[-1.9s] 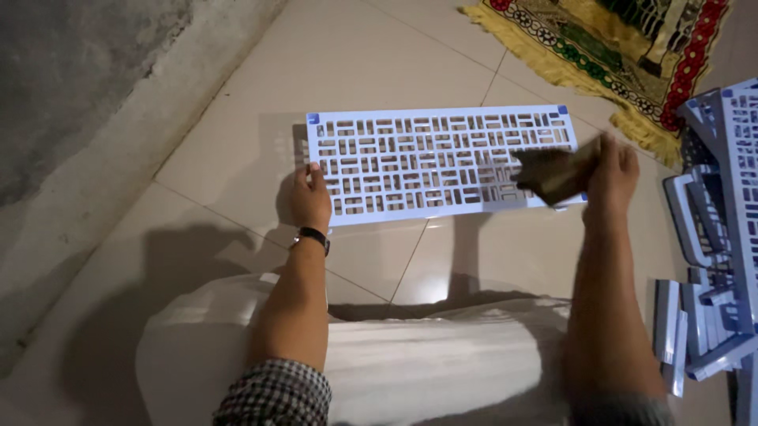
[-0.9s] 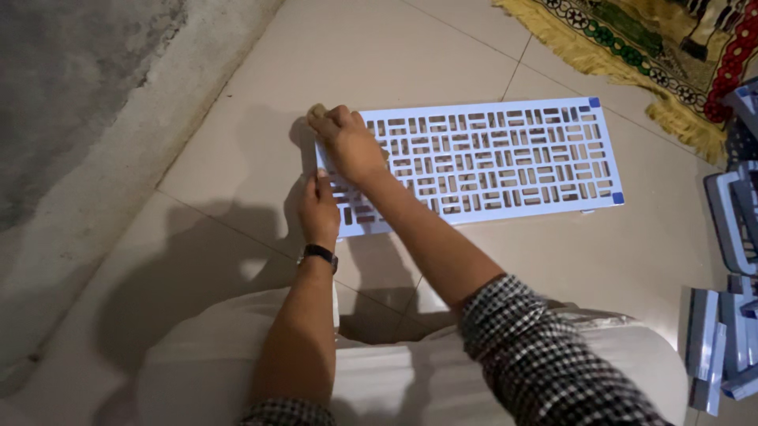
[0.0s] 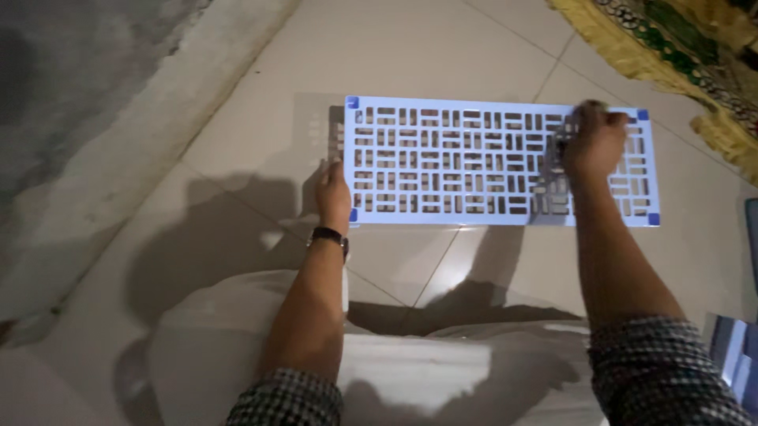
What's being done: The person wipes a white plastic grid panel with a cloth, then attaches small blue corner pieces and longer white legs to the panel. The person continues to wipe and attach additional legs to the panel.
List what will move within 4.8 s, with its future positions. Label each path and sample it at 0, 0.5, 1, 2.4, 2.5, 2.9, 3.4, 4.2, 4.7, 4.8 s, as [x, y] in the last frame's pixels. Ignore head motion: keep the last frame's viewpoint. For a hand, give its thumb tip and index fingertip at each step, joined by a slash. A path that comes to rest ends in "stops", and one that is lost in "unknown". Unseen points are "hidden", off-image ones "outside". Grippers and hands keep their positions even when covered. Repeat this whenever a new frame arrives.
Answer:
pale blue plastic grid panel: [500, 163] [495, 149] [487, 157] [475, 156] [478, 166] [480, 162] [488, 174] [497, 170] stops
olive green cloth: [580, 128] [340, 101] [348, 196] [583, 197] [529, 203] [448, 188] [621, 208] [434, 112] [514, 144] [506, 124]
left hand: [335, 160]/[345, 168] [335, 158]/[346, 157] [335, 159]/[346, 154] [345, 152]/[348, 156] [349, 152]/[351, 154] [361, 159]/[358, 159] [364, 157]/[359, 159] [356, 156]/[355, 153] stops
right hand: [583, 112]/[587, 113] [348, 121]/[333, 102] [362, 215]/[335, 196] [585, 193]/[594, 183] [531, 215]/[535, 188] [456, 195]/[453, 168] [658, 170]/[662, 182] [439, 121]/[435, 96] [527, 126]/[521, 107] [510, 137]/[502, 114]

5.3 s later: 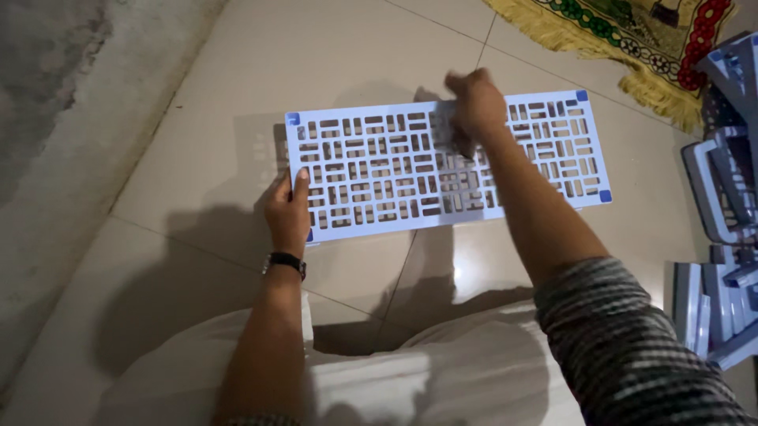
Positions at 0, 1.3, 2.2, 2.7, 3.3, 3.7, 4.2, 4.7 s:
pale blue plastic grid panel: [448, 164] [427, 164] [441, 164] [413, 172] [460, 162] stops
olive green cloth: [462, 133] [533, 163] [298, 174] [530, 181] outside outside [749, 304] [743, 298]
pale blue plastic leg: [734, 347] [734, 347] [734, 347] [734, 347] [734, 347] [734, 347] outside outside
left hand: [302, 172]/[298, 165] [396, 77]/[389, 89] [303, 196]/[299, 175] [299, 193]/[295, 175] [569, 198]/[561, 173] outside [712, 259]/[685, 247] outside
right hand: [456, 96]/[456, 84] [563, 133]/[545, 132] [312, 186]/[304, 163] [562, 164]/[566, 161] outside outside outside [719, 278]/[746, 272]

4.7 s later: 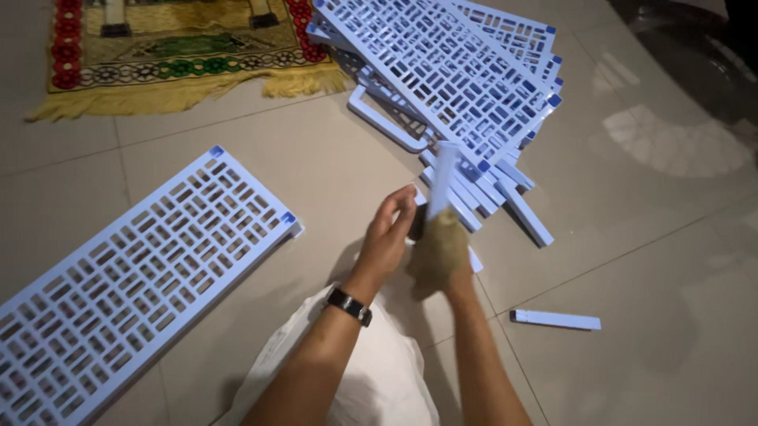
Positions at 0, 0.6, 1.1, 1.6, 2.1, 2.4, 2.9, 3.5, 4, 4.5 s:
olive green cloth: [438, 252] [272, 349] [184, 300] [151, 386] [150, 391] outside [116, 404] [143, 362] [137, 418] [176, 352]
pale blue plastic leg: [442, 183] [190, 285] [149, 359] [136, 390] [136, 387] [145, 419] outside [137, 399] [133, 354] [144, 411]
left hand: [407, 207]/[413, 193] [172, 293]/[224, 271] [151, 399]/[158, 355] [102, 401]/[158, 387] [126, 415]/[174, 424] [114, 418]/outside outside outside outside/[169, 410] outside
right hand: [416, 247]/[428, 231] [223, 356]/[234, 299] [168, 274]/[172, 267] [96, 351]/[107, 356] [104, 355]/[105, 366] [49, 413]/[63, 405] [49, 382]/[68, 385] [108, 331]/[107, 338] [88, 388]/[99, 400] [135, 323]/[125, 334]

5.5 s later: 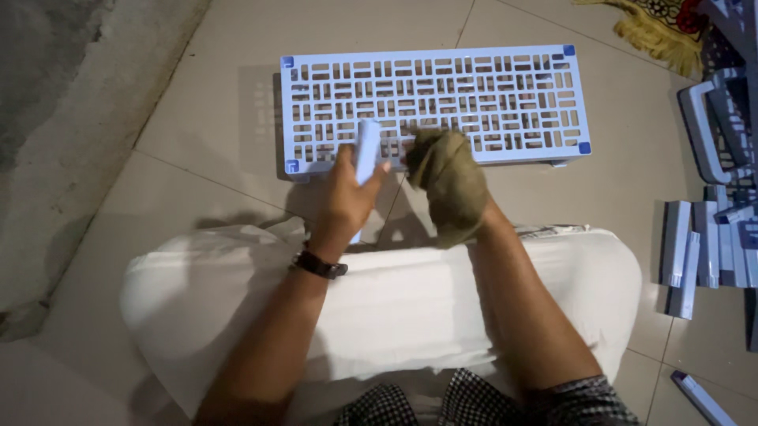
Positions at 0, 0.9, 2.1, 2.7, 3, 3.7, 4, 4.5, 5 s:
olive green cloth: [448, 181] [428, 200] [323, 134] [289, 167] [311, 167] [274, 87] [281, 90] [276, 94] [337, 125]
pale blue plastic leg: [364, 175] [353, 140] [299, 117] [267, 147] [267, 164] hidden hidden hidden [268, 147]
left hand: [386, 166]/[366, 154] [335, 120]/[355, 116] [213, 116]/[243, 107] [240, 125]/[265, 129] [243, 128]/[262, 123] [260, 61]/[250, 62] [257, 68]/[251, 73] [258, 80]/[249, 79] [213, 56]/[263, 73]
right hand: [429, 129]/[404, 145] [396, 161]/[388, 173] [301, 127]/[293, 107] [275, 158]/[269, 142] [293, 159]/[286, 134] [245, 63]/[249, 54] [250, 71]/[256, 66] [249, 86]/[256, 75] [313, 92]/[309, 83]

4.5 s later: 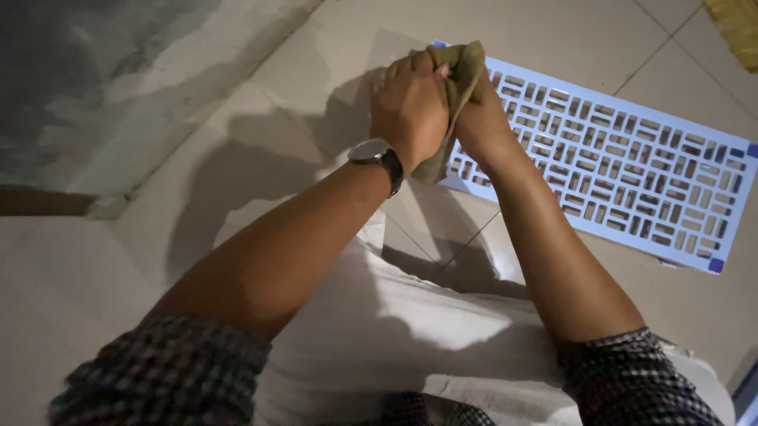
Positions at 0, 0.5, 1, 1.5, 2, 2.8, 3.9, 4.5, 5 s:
pale blue plastic grid panel: [586, 156] [586, 156] [586, 156] [586, 156] [596, 147] [633, 141] [641, 133] [621, 118] [623, 141]
olive green cloth: [456, 95] [500, 145] [432, 156] [453, 118] [480, 232] [436, 235] [496, 214] [469, 214] outside
pale blue plastic leg: hidden [424, 140] [436, 131] [449, 121] [464, 111] [504, 104] [508, 104] [501, 127] [502, 160]
left hand: [446, 76]/[432, 71] [409, 38]/[429, 69] [476, 30]/[447, 40] [439, 70]/[443, 65] [484, 122]/[461, 109] [539, 100]/[496, 100] [541, 88]/[502, 105] [517, 125]/[492, 113] [500, 151]/[491, 120]
right hand: [440, 78]/[443, 70] [501, 106]/[490, 96] [408, 116]/[418, 102] [435, 102]/[445, 86] [474, 216]/[479, 203] [449, 234]/[456, 216] [508, 199]/[529, 177] [511, 224]/[506, 204] outside

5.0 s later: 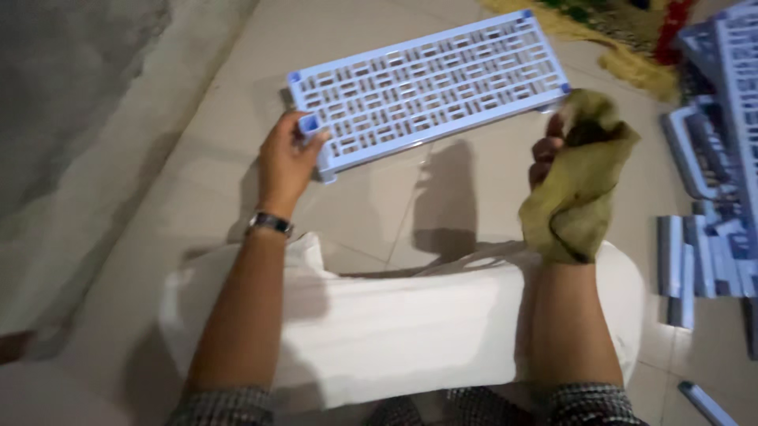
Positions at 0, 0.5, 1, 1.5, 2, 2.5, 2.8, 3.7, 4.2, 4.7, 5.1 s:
pale blue plastic grid panel: [429, 90] [404, 98] [435, 102] stops
olive green cloth: [580, 178] [641, 187] [705, 218] [692, 216] [678, 233] [697, 280] [713, 206] [446, 172] [479, 177] [447, 187] [475, 186]
pale blue plastic leg: [314, 140] [295, 149] [328, 144] stops
pale blue plastic leg: [685, 286] [685, 286] [685, 286] [685, 286] [668, 275] [754, 216] [549, 179] [414, 221] [399, 187] [417, 240] [419, 204]
left hand: [325, 135]/[306, 115] [312, 147]/[283, 106] [644, 229]/[669, 218] [738, 303]/[747, 302] [689, 300]/[697, 300] outside [576, 139]/[590, 139] [414, 152]/[433, 150] [390, 149]/[413, 161] [420, 183]/[432, 194] [412, 181]/[430, 189]
right hand: [612, 113]/[562, 101] [619, 146]/[621, 123] [687, 185]/[683, 186] [715, 211]/[701, 206] [726, 224]/[705, 212] [727, 219]/[703, 198] [713, 175]/[681, 175] [433, 141]/[442, 115] [437, 170]/[441, 161] [450, 130]/[452, 118] [445, 173]/[436, 161]

